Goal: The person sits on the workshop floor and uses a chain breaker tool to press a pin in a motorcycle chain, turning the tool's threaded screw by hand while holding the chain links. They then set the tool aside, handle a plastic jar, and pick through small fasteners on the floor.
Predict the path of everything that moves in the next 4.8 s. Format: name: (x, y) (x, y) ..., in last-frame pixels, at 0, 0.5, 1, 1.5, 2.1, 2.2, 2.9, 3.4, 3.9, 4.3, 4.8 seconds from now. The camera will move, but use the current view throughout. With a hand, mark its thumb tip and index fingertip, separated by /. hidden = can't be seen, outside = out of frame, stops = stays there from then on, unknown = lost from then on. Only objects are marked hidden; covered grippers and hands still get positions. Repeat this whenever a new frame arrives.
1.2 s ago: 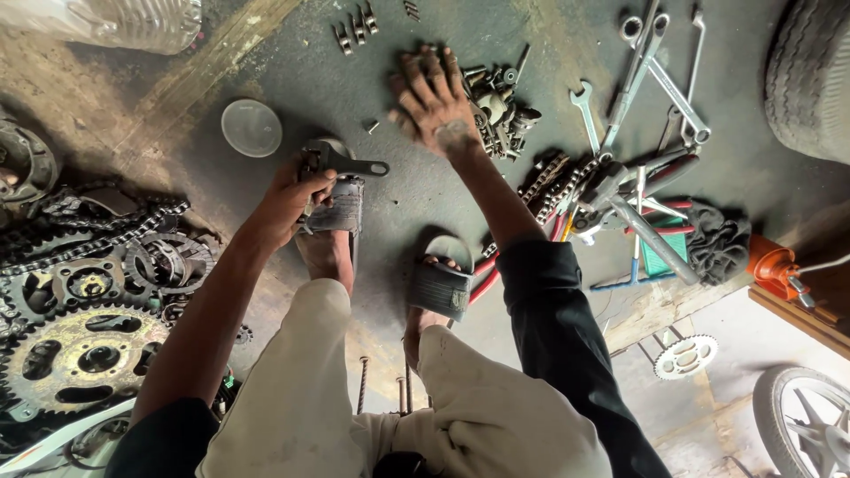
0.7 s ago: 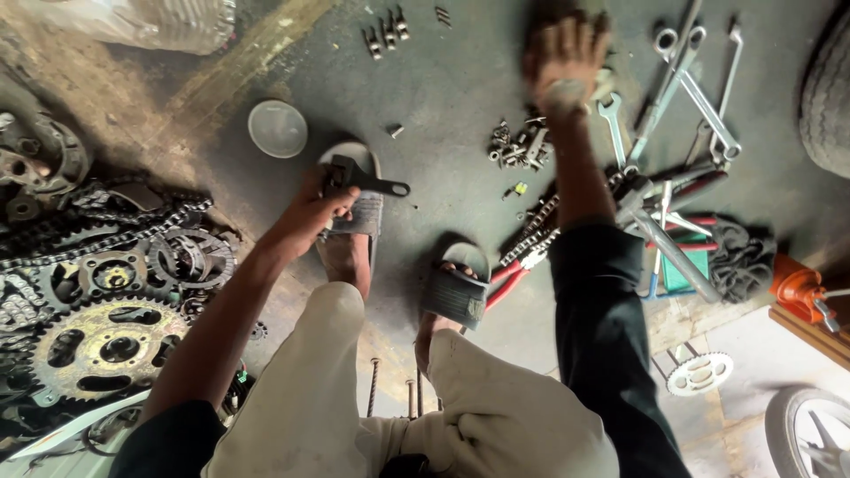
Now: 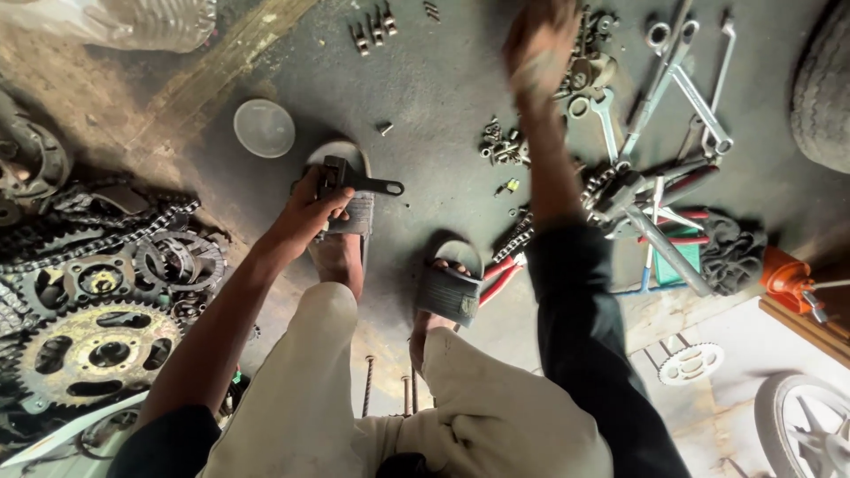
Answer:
black chain breaker tool: (348, 179) (350, 186) (356, 183) (412, 198) (567, 362) (580, 359) (668, 453) outside outside (588, 292) (568, 294)
pile of nuts and bolts: (582, 66) (560, 85) (591, 33) (612, 123) stops
short piece of chain links: (323, 228) (319, 230) (324, 225) (364, 224) (463, 264) (474, 269) (626, 332) outside (524, 360) (470, 269) (498, 257)
left hand: (351, 192)/(344, 189) (350, 194)/(338, 191) (354, 193)/(343, 190) (409, 209)/(406, 185) (637, 331)/(612, 336) (617, 329)/(599, 341) (611, 344)/(635, 337) outside (523, 368)/(537, 361) (477, 282)/(476, 275) (501, 269)/(503, 264)
right hand: (529, 13)/outside (452, 174)/(448, 140) (543, 60)/(562, 40) (436, 288)/(440, 210) (587, 356)/(591, 309) (573, 342)/(579, 314) (669, 434)/(673, 407) outside outside (550, 291)/(556, 289) (582, 262)/(598, 246)

